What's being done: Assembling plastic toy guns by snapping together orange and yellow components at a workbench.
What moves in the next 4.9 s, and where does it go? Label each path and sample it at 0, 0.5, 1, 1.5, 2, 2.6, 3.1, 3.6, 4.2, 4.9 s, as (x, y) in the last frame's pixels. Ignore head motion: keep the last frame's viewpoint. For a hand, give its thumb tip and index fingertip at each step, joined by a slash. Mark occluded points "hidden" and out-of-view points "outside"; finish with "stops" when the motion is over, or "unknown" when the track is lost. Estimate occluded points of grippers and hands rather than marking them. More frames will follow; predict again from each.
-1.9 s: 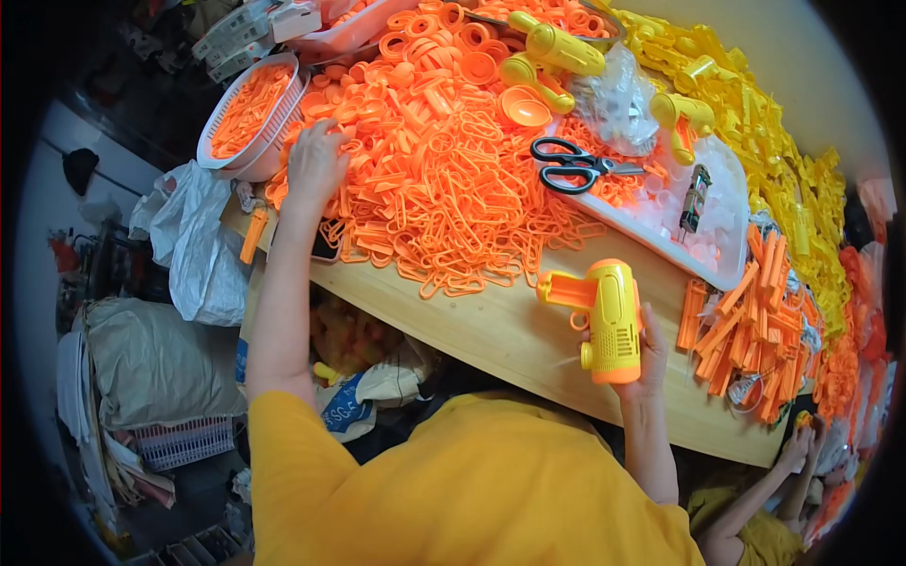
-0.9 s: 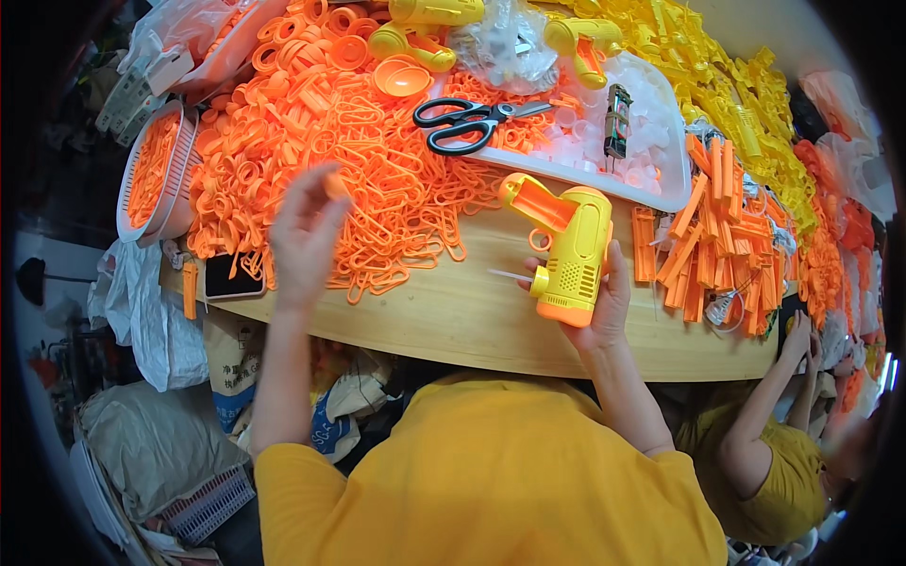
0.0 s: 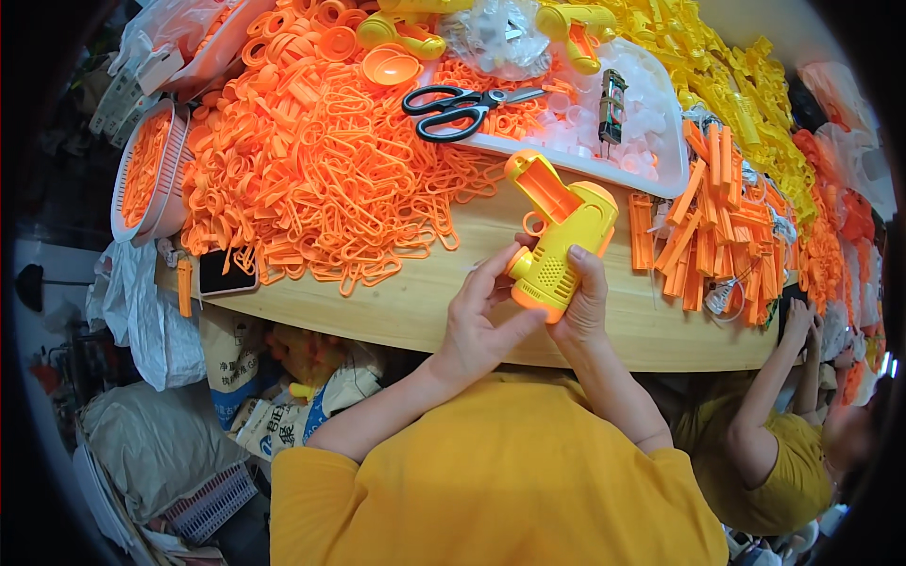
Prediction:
yellow toy bubble gun: (566, 249) (558, 247) (520, 280) (496, 270) stops
orange oval frame: hidden hidden hidden hidden hidden (462, 196) (496, 220) (501, 233) (505, 237) (500, 255)
small Bubble label plate: hidden hidden hidden hidden hidden (537, 117) (512, 223) (501, 233) (505, 237) (502, 255)
left hand: (539, 311)/(515, 248) (537, 316)/(513, 247) (408, 245)/(408, 235) (405, 244)/(405, 232) (406, 229)/(404, 215) (438, 206)/(439, 192) (469, 218)/(478, 198) (469, 230)/(478, 213) (473, 235)/(482, 218) (485, 269)/(496, 244)
right hand: (577, 246)/(543, 221) (566, 244)/(548, 226) (527, 293)/(520, 245) (523, 59)/(522, 51) (529, 31)/(530, 25) (559, 123)/(555, 117) (535, 219)/(521, 203) (532, 240)/(517, 220) (535, 242)/(518, 222) (519, 252)/(527, 229)

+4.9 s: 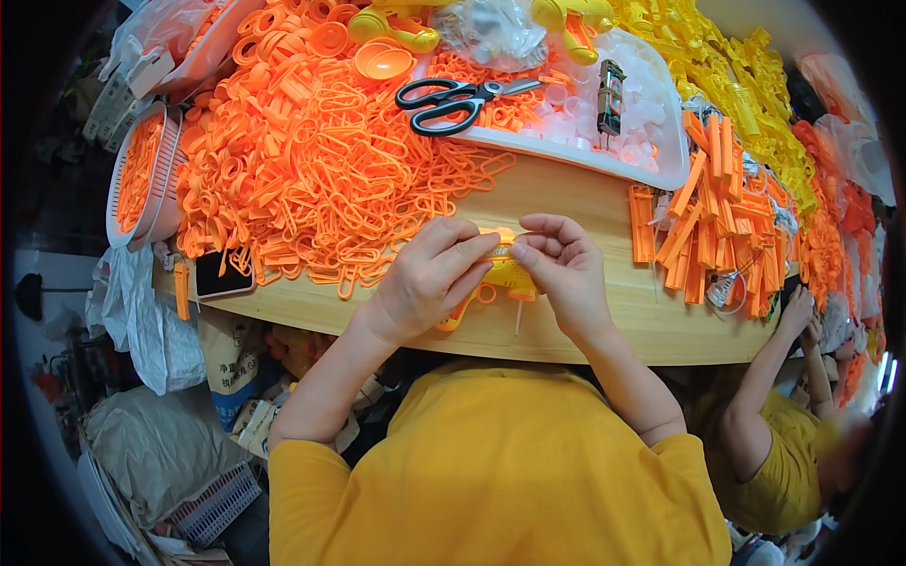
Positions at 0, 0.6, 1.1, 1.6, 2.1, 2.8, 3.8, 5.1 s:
yellow toy bubble gun: (501, 270) (499, 269) (488, 267) (534, 277) (484, 296) (496, 285) stops
orange oval frame: (498, 250) (500, 266) (487, 269) (503, 279) hidden hidden hidden hidden
small Bubble label plate: (500, 250) (500, 266) (487, 269) (503, 279) hidden hidden hidden hidden
left hand: (483, 265)/(494, 239) (485, 280)/(497, 262) (472, 263)/(475, 236) (485, 279)/(491, 256) (453, 233)/(445, 210) (444, 232)/(437, 225) (425, 223)/(425, 209) (485, 235)/(491, 218)
right hand: (517, 246)/(525, 223) (519, 262)/(519, 248) (511, 265)/(519, 250) (589, 299)/(568, 233) (467, 345)/(442, 295) (507, 18)/(499, 9) (490, 16)/(495, 12) (558, 222)/(558, 207)

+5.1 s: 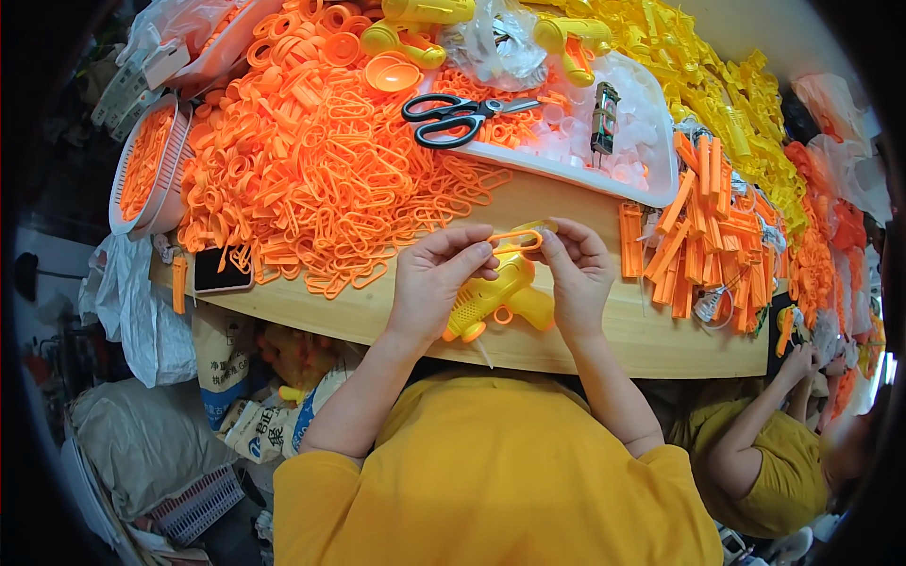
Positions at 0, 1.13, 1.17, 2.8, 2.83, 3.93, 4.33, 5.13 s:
yellow toy bubble gun: (426, 8) (426, 8) (426, 8) (426, 8) (426, 8) (426, 8) outside (545, 232)
orange oval frame: (515, 242) (504, 248) (505, 248) (490, 280) (491, 279) hidden hidden hidden
small Bubble label plate: (528, 226) (504, 248) (505, 248) (490, 280) (491, 279) hidden hidden hidden
left hand: (480, 244)/(486, 229) (476, 251)/(481, 236) (477, 253)/(482, 238) (471, 286)/(470, 263) (470, 286)/(470, 262) (368, 80)/(346, 35) (410, 23)/outside (371, 91)/(360, 68)
right hand: (550, 234)/(550, 220) (538, 246)/(530, 229) (539, 244)/(533, 227) (510, 270)/(518, 252) (510, 270)/(519, 252) (514, 268)/(517, 256) (514, 270)/(515, 258) (574, 202)/(562, 181)

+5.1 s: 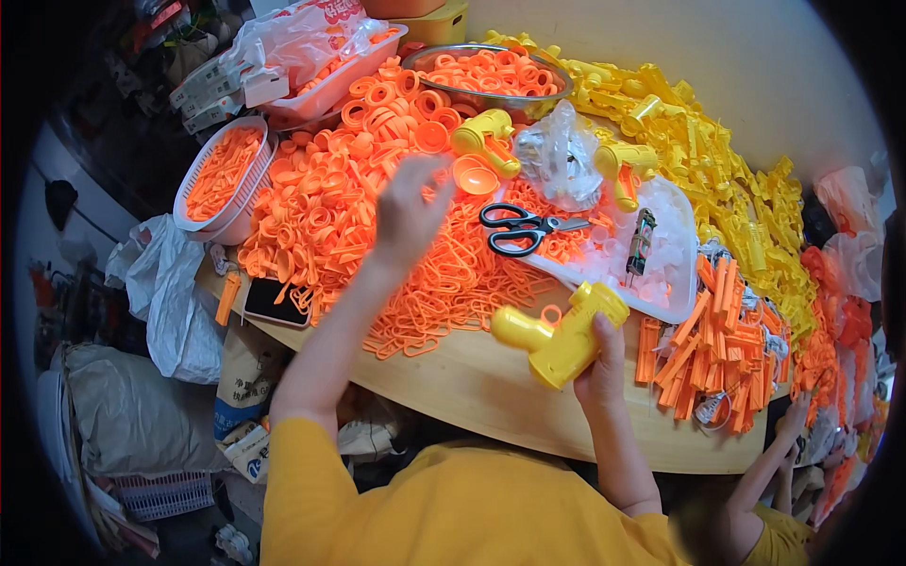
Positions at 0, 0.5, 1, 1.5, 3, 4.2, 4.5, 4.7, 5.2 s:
yellow toy bubble gun: (575, 337) (596, 392) (595, 402) (575, 418) (550, 390) (536, 423) (532, 422) (529, 422) (520, 435)
orange nozzle ring: hidden hidden (514, 351) (529, 351) (509, 389) (519, 386) (513, 387) (517, 395) (498, 424)
left hand: (452, 191)/(447, 168) (417, 136)/(412, 123) (527, 360)/(514, 335) (524, 371)/(542, 337) (539, 398)/(528, 390) (521, 416)/(549, 373) (516, 414)/(540, 372) (518, 395)/(532, 382) (524, 397)/(544, 392)
right hand: (603, 315)/(595, 294) (618, 377)/(602, 348) (601, 390)/(601, 360) (567, 419)/(568, 383) (530, 408)/(557, 338) (512, 430)/(516, 394) (511, 434)/(515, 395) (508, 437)/(512, 396) (500, 449)/(505, 409)

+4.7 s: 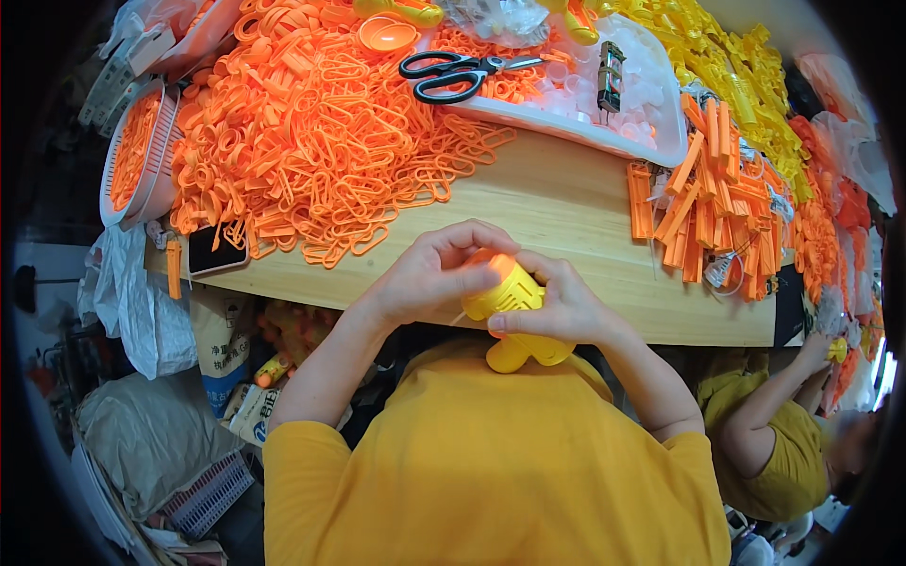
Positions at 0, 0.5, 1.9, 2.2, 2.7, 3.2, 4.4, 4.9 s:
yellow toy bubble gun: (517, 304) (510, 322) (529, 241) (522, 241) (509, 266) (498, 271) (497, 257) (527, 241)
orange nozzle ring: (494, 272) (481, 313) hidden hidden hidden hidden hidden hidden
orange dome cap: hidden hidden hidden hidden (509, 249) hidden (509, 259) (542, 222)
left hand: (495, 272)/(511, 252) (506, 274)/(530, 264) (400, 61)/(392, 40) (386, 60)/(385, 47) (533, 180)/(505, 199) (537, 221)/(519, 222) (245, 95)/(239, 97) (279, 77)/(281, 81)
right hand: (495, 328)/(491, 275) (489, 344)/(486, 293) (506, 289)/(526, 217) (494, 267)/(522, 200) (471, 274)/(501, 217) (465, 296)/(485, 243) (475, 284)/(507, 227) (506, 247)/(536, 200)

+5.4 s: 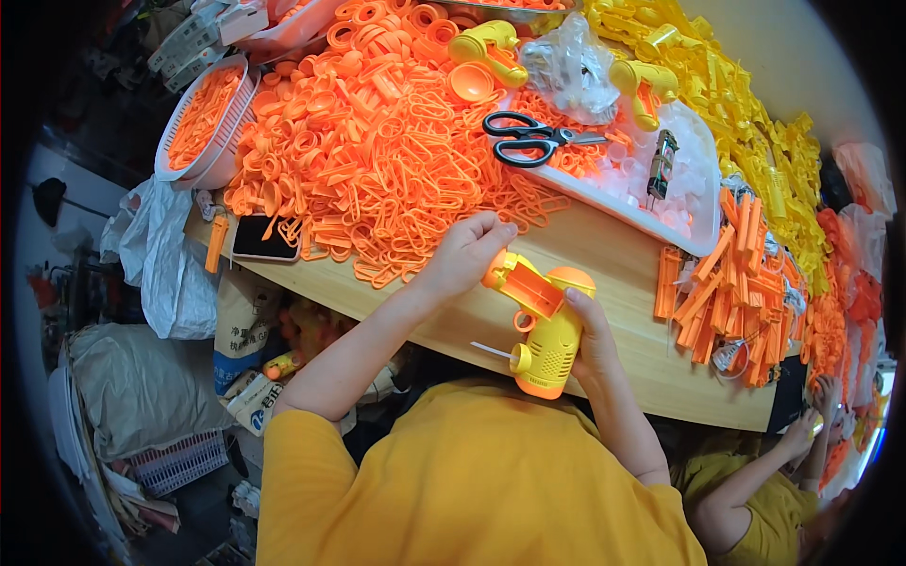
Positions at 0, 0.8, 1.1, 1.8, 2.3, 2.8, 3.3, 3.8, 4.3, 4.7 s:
yellow toy bubble gun: (551, 335) (552, 336) (574, 331) (580, 321) (531, 349) (537, 338) (565, 319) (589, 300) (621, 294) (625, 296)
orange nozzle ring: (538, 388) (542, 391) (560, 383) (590, 375) (566, 391) (568, 379) (578, 377) (581, 355) (601, 348) (599, 344)
orange dome cap: (571, 280) (562, 282) (591, 281) (572, 267) (565, 266) (559, 264) (552, 262) (598, 246) (645, 240) (652, 243)
orange handle end cap: (497, 269) (500, 278) (539, 262) (503, 285) (451, 331) (460, 322) (479, 291) (530, 242) (580, 215) (592, 214)
small orange clip piece: hidden hidden hidden (419, 86) (562, 323) (552, 301) (592, 302) hidden hidden hidden
left hand: (512, 226)/(506, 246) (507, 222)/(504, 228) (377, 98)/(383, 89) (419, 101)/(415, 88) (557, 320)/(556, 313) (556, 298)/(562, 297) (516, 222)/(521, 199) (386, 122)/(374, 119) (450, 192)/(452, 186) (532, 279)/(533, 279)
right hand: (568, 289)/(544, 281) (574, 289)/(538, 286) (611, 282)/(568, 281) (612, 288)/(561, 283) (579, 288)/(508, 312) (569, 296)/(520, 298) (599, 294)/(545, 288) (628, 288)/(579, 270) (651, 293)/(614, 265) (650, 294)/(616, 270)

